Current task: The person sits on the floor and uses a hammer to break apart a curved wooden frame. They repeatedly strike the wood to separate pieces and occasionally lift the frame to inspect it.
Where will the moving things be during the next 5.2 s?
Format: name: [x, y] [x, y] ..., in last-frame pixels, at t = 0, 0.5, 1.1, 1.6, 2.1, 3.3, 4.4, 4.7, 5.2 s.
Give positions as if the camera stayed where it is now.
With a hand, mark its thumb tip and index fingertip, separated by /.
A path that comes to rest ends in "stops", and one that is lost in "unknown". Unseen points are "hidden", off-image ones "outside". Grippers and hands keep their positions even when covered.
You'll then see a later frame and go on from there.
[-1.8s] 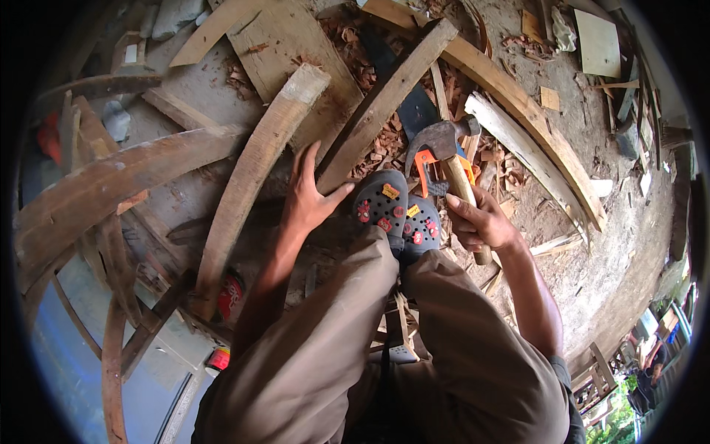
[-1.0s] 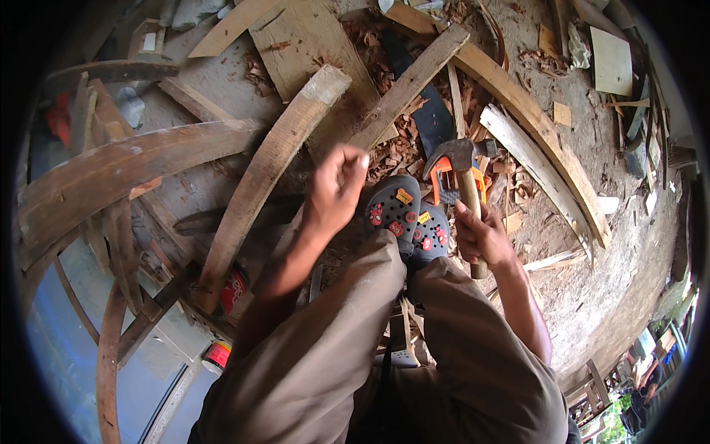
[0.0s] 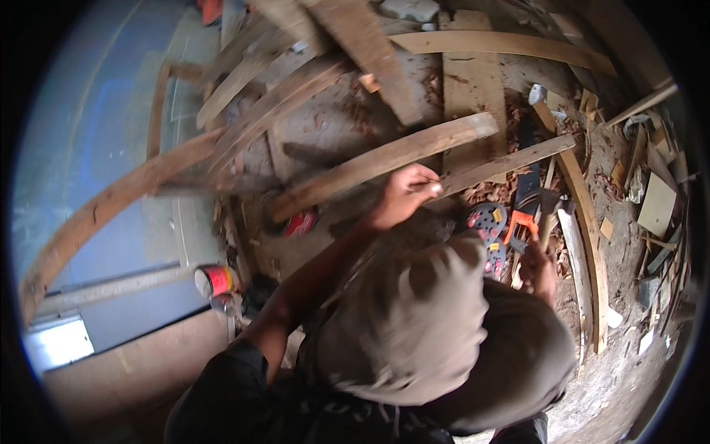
claw hammer with wooden handle: [546, 225] [564, 231] [550, 259] [536, 277] [543, 277] [551, 183] [516, 159] [506, 153] [507, 156]
weathered wooden plank with nail holes: [466, 180] [466, 180] [473, 172] [510, 100] [384, 133] [476, 183] [461, 201] stops
left hand: [433, 187]/[432, 178] [300, 214]/[290, 204] [485, 189]/[476, 157] [542, 156]/[538, 123] [458, 175]/[455, 81] [420, 200]/[440, 201] [455, 212]/[438, 200] stops
right hand: [534, 237]/[532, 249] [553, 242]/[551, 252] [534, 266]/[535, 279] [519, 289]/[515, 294] [525, 287]/[521, 287] [537, 173]/[528, 184] [507, 168]/[509, 186] [496, 166]/[502, 182] [490, 167]/[492, 183]

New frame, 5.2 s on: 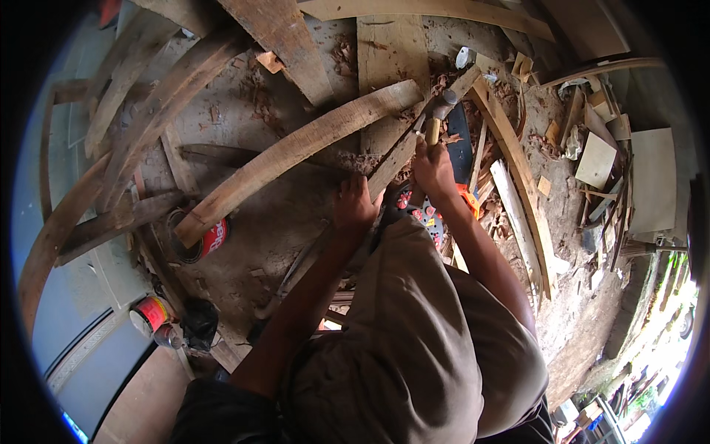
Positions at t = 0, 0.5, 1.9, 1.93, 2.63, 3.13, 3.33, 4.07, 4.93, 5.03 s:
claw hammer with wooden handle: [434, 125] [429, 127] [426, 131] [426, 132] [454, 181] [507, 195] [599, 233] [627, 304] [495, 235] [533, 242]
weathered wooden plank with nail holes: [379, 178] [380, 176] [379, 183] [379, 183] [394, 183] [396, 186] [397, 182] [362, 212] stops
left hand: [380, 192]/[359, 178] [380, 190]/[360, 178] [382, 194]/[361, 182] [381, 194]/[361, 182] [375, 208]/[367, 184] [377, 205]/[365, 181] [376, 200]/[363, 177] [558, 254]/[575, 213] [316, 183]/[317, 172] [359, 160]/[352, 155]
right hand: [416, 140]/[419, 156] [408, 138]/[408, 153] [411, 146]/[414, 160] [412, 147]/[416, 161] [434, 200]/[442, 215] [512, 222]/[541, 228] [590, 265]/[603, 276] [586, 346]/[592, 345] [473, 270]/[482, 288] [509, 266]/[508, 286]

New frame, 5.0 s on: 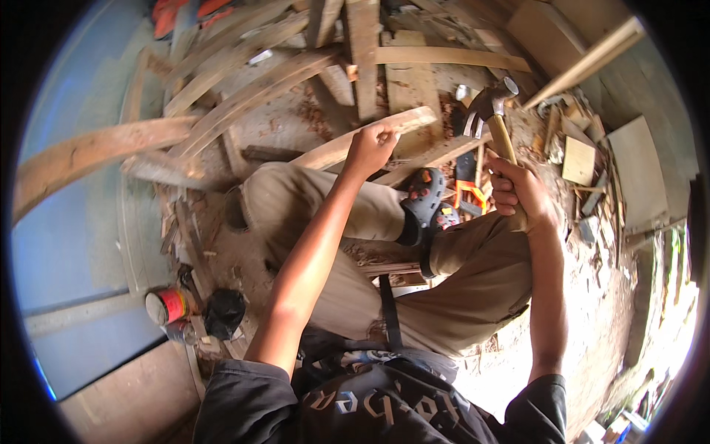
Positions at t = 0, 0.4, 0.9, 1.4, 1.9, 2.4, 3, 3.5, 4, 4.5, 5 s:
claw hammer with wooden handle: [500, 135] [545, 201] [555, 206] [536, 177] [516, 185] [506, 183] [413, 207] [409, 186] [409, 175] [400, 181] [390, 180]
weathered wooden plank with nail holes: [402, 172] [432, 156] [434, 130] [434, 50] [344, 97] [301, 126] [272, 151] stops
left hand: [399, 135]/[394, 137] [434, 165]/[421, 149] [420, 139]/[408, 129] [401, 23]/[423, 39] [339, 79]/[367, 90] [275, 124]/[328, 114] [235, 146]/[271, 134] [232, 153]/[268, 137] [235, 164]/[273, 139] [237, 165]/[274, 138] [247, 158]/[287, 139]
right hand: [493, 153]/[499, 170] [540, 212]/[538, 228] [548, 219]/[548, 238] [524, 186]/[522, 209] [504, 207]/[506, 224] [496, 208]/[504, 227] [407, 212]/[395, 220] [409, 180]/[392, 188] [405, 170]/[394, 179] [396, 177]/[386, 187] [388, 175]/[377, 186]

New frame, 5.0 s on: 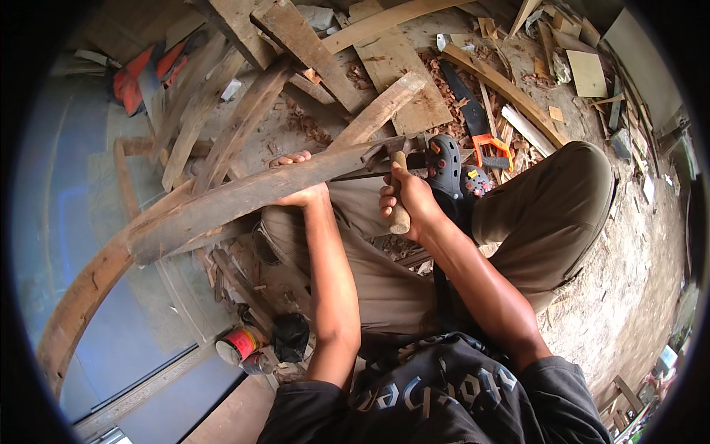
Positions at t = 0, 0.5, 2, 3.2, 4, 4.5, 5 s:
claw hammer with wooden handle: [399, 169] [401, 186] [449, 168] hidden hidden hidden hidden
weathered wooden plank with nail holes: [275, 184] [287, 185] [264, 148] [559, 51] [582, 81] [585, 86] [587, 101]
left hand: [251, 199]/[281, 165] [271, 191]/[298, 162] [277, 146]/[260, 117] [583, 111]/[545, 51] [592, 130]/[566, 73] [590, 134]/[566, 81] [584, 133]/[569, 85]
right hand: [396, 164]/[389, 180] [401, 184]/[393, 200] [449, 189]/[438, 173] unknown

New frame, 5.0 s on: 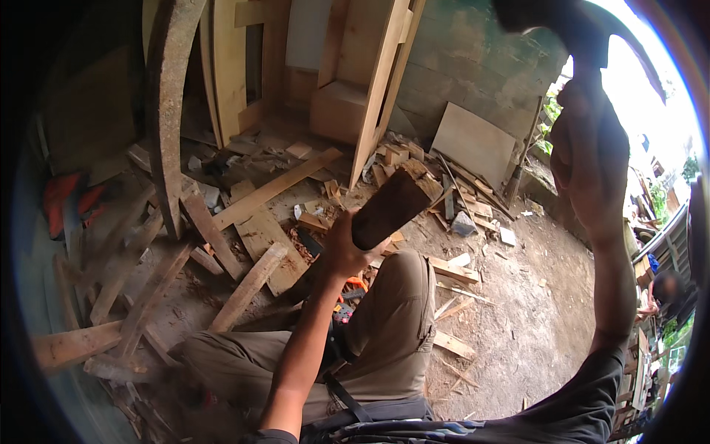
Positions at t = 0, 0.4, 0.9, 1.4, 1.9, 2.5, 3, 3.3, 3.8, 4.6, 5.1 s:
claw hammer with wooden handle: [586, 83] [554, 135] [536, 140] [513, 140] [525, 147] [488, 168] [336, 286] [326, 276] [339, 208] [358, 197] [351, 180]
weathered wooden plank with nail holes: [379, 219] [380, 217] [372, 219] [382, 208] [380, 212] [322, 213] [239, 246] [261, 230] [290, 197] [309, 181] [303, 173]
left hand: [384, 239]/[365, 216] [381, 238]/[362, 214] [379, 239]/[357, 213] [385, 230]/[366, 205] [382, 235]/[364, 209] [339, 240]/[322, 200] [176, 249]/[235, 202] [207, 240]/[290, 206] [253, 174]/[290, 161] [285, 141]/[311, 142] [286, 132]/[307, 151]
right hand: [563, 111]/[548, 116] [542, 150]/[540, 153] [525, 141]/[519, 153] [501, 146]/[498, 151] [517, 166]/[512, 169] [475, 176]/[475, 194] [333, 296]/[345, 302] [325, 285]/[361, 294] [339, 217]/[372, 233] [368, 230]/[390, 239] [356, 215]/[370, 211]

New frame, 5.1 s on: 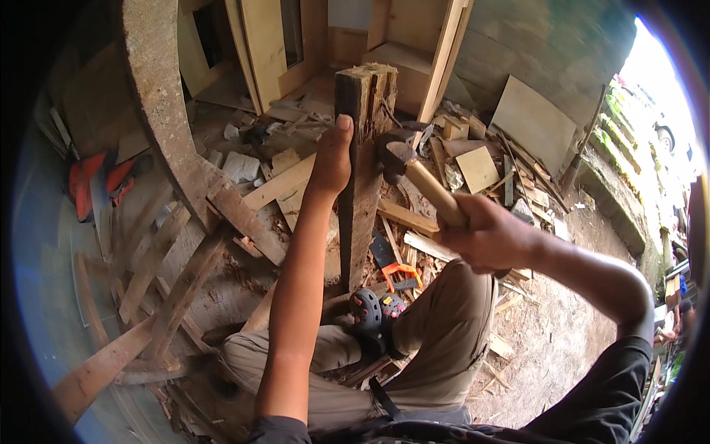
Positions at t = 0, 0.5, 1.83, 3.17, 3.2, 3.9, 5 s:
claw hammer with wooden handle: [430, 189] [399, 242] [392, 255] [365, 259] [363, 260] hidden hidden
weathered wooden plank with nail holes: [361, 166] [351, 166] [230, 306] [233, 338] [233, 337] [240, 354] [127, 398]
left hand: [338, 114]/[365, 136] [323, 112]/[352, 107] [192, 310]/[195, 292] [207, 361]/[224, 326] [208, 364]/[223, 330] [204, 363]/[215, 362] unknown
right hand: [435, 238]/[452, 234] [404, 280]/[402, 271] [373, 236]/[384, 242] [359, 261]/[362, 260] [354, 263]/[357, 262] [343, 258]/[355, 252] [278, 154]/[259, 126]

